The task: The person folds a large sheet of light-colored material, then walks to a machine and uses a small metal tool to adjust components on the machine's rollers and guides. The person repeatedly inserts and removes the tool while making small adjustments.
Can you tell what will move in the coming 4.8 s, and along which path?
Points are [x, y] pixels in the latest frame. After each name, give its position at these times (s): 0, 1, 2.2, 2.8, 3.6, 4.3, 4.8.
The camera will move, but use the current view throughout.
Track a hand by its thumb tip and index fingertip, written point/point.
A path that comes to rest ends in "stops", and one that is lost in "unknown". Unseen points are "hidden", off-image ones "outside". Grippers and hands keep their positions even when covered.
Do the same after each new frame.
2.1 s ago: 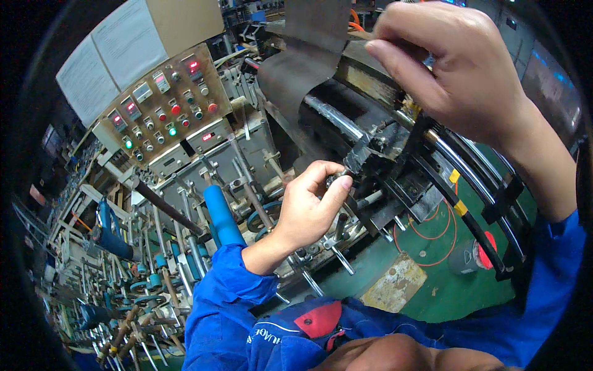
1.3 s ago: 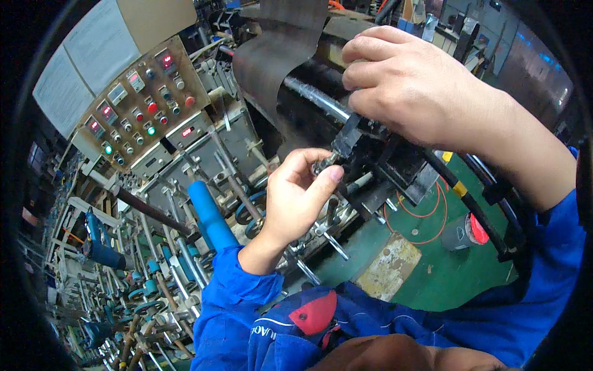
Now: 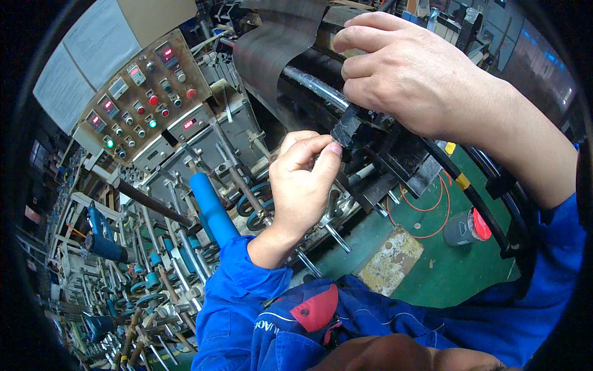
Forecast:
dark brown film sheet with tan backing: [283, 37] [283, 37] [283, 37] [283, 37] outside outside [255, 12]
left hand: [337, 148]/[333, 142] [326, 163]/[320, 146] [315, 100]/[333, 82] [321, 114]/[347, 93] [263, 77]/[271, 58] [259, 72]/[265, 58] [257, 67]/[261, 53]
right hand: [371, 98]/[367, 89] [366, 96]/[368, 90] [375, 65]/[373, 54] [386, 62]/[383, 51] [393, 61]/[395, 52] [406, 79]/[411, 70] unknown

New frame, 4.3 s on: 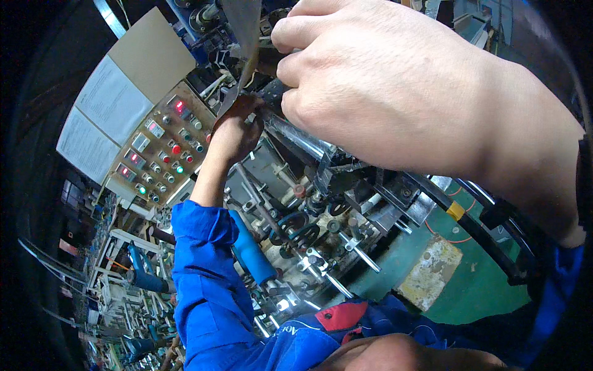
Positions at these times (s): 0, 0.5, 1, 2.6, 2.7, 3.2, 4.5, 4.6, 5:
dark brown film sheet with tan backing: [241, 51] [235, 66] [215, 88] outside outside hidden hidden hidden hidden
thin metal blade: hidden hidden hidden hidden hidden hidden [239, 185] [261, 209] [282, 233]
left hand: [258, 120]/[260, 105] [254, 117]/[256, 102] [250, 114]/[250, 101] outside outside outside [236, 187]/[233, 183] [255, 211]/[252, 206] [272, 237]/[277, 227]

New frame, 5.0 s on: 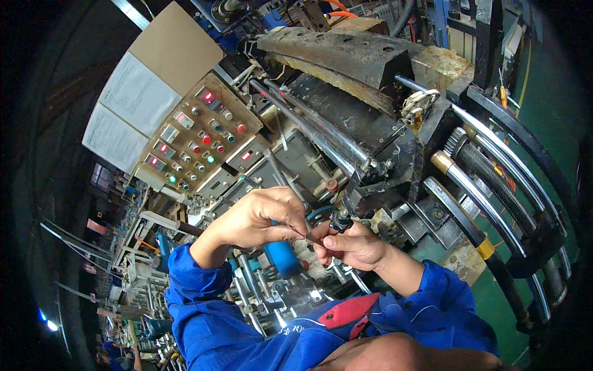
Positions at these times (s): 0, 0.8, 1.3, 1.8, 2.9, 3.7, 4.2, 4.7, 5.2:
thin metal blade: [308, 237] [299, 105] hidden hidden [276, 98] [274, 103] [286, 110] [306, 124] [307, 117]
left hand: [297, 242]/[302, 232] [286, 124]/[290, 102] [284, 115]/[301, 92] [274, 103]/[283, 93] [259, 101]/[263, 94] [255, 110]/[256, 101] [267, 115]/[270, 108] [288, 125]/[289, 113] [288, 104]/[293, 97]
right hand: [329, 239]/[314, 240] [304, 155]/[309, 148] [306, 140]/[311, 117] [293, 137]/[298, 120] [285, 137]/[298, 104] [278, 137]/[299, 106] [282, 142]/[295, 111] [291, 159]/[316, 133] [286, 149]/[294, 137]

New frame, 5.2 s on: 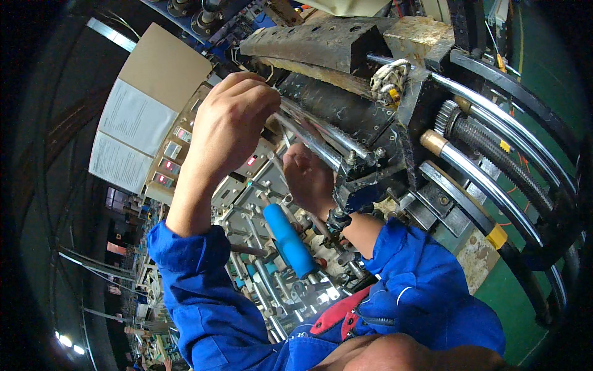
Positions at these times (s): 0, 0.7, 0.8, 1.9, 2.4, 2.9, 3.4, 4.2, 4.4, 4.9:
thin metal blade: [290, 116] [293, 108] [293, 109] [295, 117] [284, 105] [285, 108] [292, 108] [341, 174] [348, 205] [376, 242]
left hand: [272, 105]/[275, 97] [278, 108]/[279, 99] [282, 102]/[283, 95] [274, 126]/[275, 116] [267, 110]/[266, 101] [268, 112]/[270, 101] [272, 113]/[273, 103] [285, 125]/[281, 103] [299, 138]/[288, 105] [277, 110]/[265, 95]
right hand: [283, 151]/[290, 137] [309, 142]/[332, 105] [322, 136]/[326, 107] [300, 136]/[300, 118] [315, 125]/[313, 104] [292, 132]/[296, 116] [297, 126]/[302, 112] [327, 192]/[327, 186] [341, 213]/[338, 207] [365, 249]/[366, 246]

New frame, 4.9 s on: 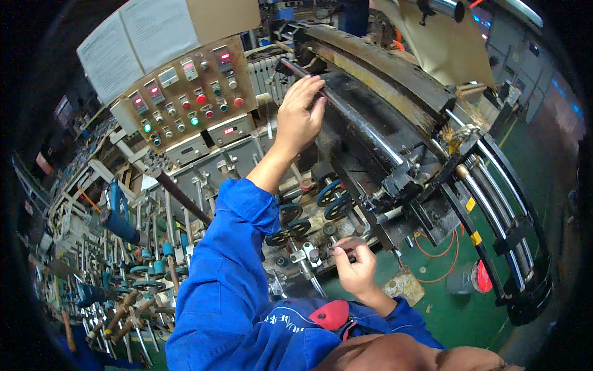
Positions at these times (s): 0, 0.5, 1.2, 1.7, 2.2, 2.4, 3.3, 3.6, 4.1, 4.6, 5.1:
thin metal blade: [348, 245] [384, 274] [381, 268] [371, 266] [369, 262] [371, 262] [374, 262] [367, 263] [368, 266] [366, 268] [371, 266]
left hand: [323, 97]/[324, 80] [373, 163]/[368, 137] [353, 150]/[380, 143] [363, 150]/[371, 133] [360, 154]/[372, 138] [334, 126]/[339, 100] [303, 73]/[302, 82] [303, 69]/[302, 82] [304, 76]/[305, 82] [296, 77]/[298, 89] [294, 42]/[298, 45]
right hand: [337, 248]/[339, 246] [374, 271]/[379, 268] [369, 265]/[375, 261] [362, 266]/[367, 262] [362, 268]/[367, 266] [363, 268]/[368, 267] [365, 269]/[369, 268] [361, 270]/[365, 269] [361, 271]/[365, 272] [359, 273]/[363, 273] [364, 273]/[368, 272]

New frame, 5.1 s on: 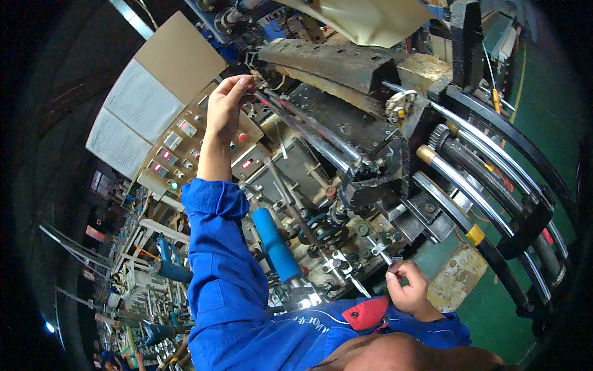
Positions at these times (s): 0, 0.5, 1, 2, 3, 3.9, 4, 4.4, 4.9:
thin metal blade: [396, 265] [377, 277] [406, 299] [425, 300] [432, 227] [418, 236] [418, 236] [420, 235] [424, 235]
left hand: [243, 78]/[251, 77] [195, 182]/[207, 176] [403, 248]/[405, 227] [416, 269]/[411, 244] [409, 246]/[410, 228] [401, 248]/[404, 234] [401, 248]/[404, 234] [398, 250]/[401, 235] [396, 249]/[397, 242]
right hand: [389, 273]/[392, 272] [372, 286]/[375, 283] [400, 307]/[403, 303] [417, 307]/[421, 305] [432, 240]/[431, 232] [426, 248]/[421, 244] [426, 248]/[421, 244] [428, 247]/[425, 244] [430, 246]/[429, 243]

